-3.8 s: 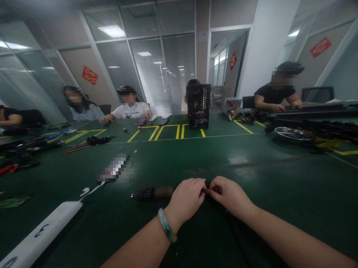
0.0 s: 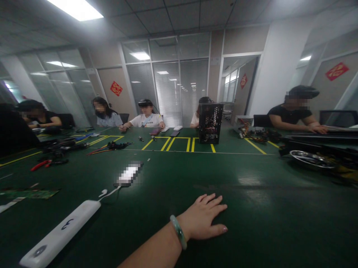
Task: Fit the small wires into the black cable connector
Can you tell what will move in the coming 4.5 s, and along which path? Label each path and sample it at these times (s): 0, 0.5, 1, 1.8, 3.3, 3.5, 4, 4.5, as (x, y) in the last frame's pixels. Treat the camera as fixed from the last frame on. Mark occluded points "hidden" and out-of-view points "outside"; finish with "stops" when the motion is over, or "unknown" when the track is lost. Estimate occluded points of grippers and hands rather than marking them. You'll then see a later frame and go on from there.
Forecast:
black cylindrical connector tool with cable: hidden (250, 213) (180, 199) (182, 202) (181, 206) (178, 204) stops

